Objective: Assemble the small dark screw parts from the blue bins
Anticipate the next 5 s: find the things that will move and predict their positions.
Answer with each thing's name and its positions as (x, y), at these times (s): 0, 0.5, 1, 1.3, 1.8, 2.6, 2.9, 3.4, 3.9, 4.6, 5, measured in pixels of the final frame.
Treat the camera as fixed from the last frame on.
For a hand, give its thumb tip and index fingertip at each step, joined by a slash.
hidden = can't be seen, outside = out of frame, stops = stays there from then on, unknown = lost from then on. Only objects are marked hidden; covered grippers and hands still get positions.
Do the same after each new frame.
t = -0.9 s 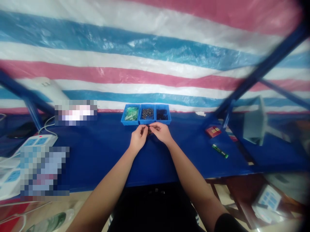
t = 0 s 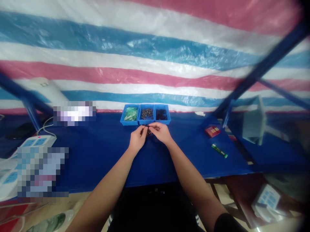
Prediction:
right hand: (150, 128)/(149, 126) (150, 129)/(149, 126) (150, 128)/(149, 125) (151, 128)/(149, 125) (151, 128)/(149, 125) (166, 119)/(166, 119) (159, 123)/(158, 123) (157, 132)/(156, 132) (154, 129)/(153, 129) (152, 128)/(151, 127) (151, 128)/(150, 126)

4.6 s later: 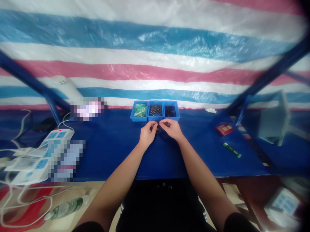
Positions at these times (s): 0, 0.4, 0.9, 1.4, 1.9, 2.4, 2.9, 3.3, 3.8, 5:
right hand: (161, 124)/(160, 124) (160, 125)/(159, 123) (160, 125)/(159, 123) (159, 125)/(158, 123) (159, 125)/(158, 124) (159, 125)/(158, 123) (159, 125)/(158, 124) (160, 125)/(158, 124) (160, 125)/(159, 125) (169, 117)/(169, 117)

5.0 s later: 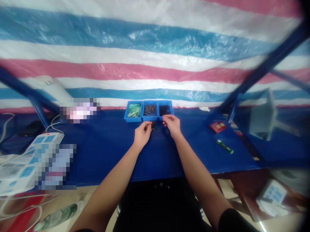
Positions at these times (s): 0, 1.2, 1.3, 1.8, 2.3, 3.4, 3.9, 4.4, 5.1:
left hand: (150, 126)/(152, 124) (151, 126)/(152, 124) (152, 126)/(152, 125) (151, 126)/(152, 126) (158, 135)/(157, 131) (151, 126)/(152, 126) stops
right hand: (164, 117)/(164, 117) (156, 126)/(154, 126) (156, 125)/(154, 125) (155, 125)/(154, 124) (159, 120)/(158, 120) (155, 125)/(153, 124) stops

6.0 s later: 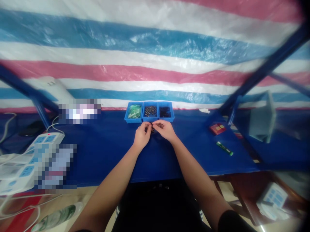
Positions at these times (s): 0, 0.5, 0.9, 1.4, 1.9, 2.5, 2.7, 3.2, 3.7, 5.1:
right hand: (154, 126)/(153, 124) (154, 126)/(153, 124) (154, 126)/(153, 124) (163, 117)/(165, 112) (156, 128)/(155, 128) (154, 131)/(155, 132) (155, 131)/(155, 131) (156, 131)/(152, 129) (154, 131)/(152, 130) (154, 124)/(155, 123)

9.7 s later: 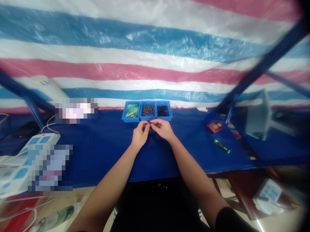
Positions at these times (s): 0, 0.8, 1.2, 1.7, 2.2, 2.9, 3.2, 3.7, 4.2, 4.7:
left hand: (149, 125)/(149, 125) (149, 125)/(149, 125) (148, 125)/(149, 127) (147, 125)/(149, 129) (148, 125)/(149, 129) (148, 125)/(149, 129) (148, 125)/(149, 129) (148, 125)/(149, 127) (148, 126)/(150, 128) (146, 125)/(147, 132)
right hand: (152, 126)/(150, 123) (151, 127)/(149, 124) (151, 127)/(149, 124) (150, 128)/(148, 124) (150, 128)/(148, 125) (150, 127)/(149, 124) (150, 127)/(149, 124) (150, 127)/(149, 124) (150, 127)/(149, 124) (153, 123)/(157, 111)

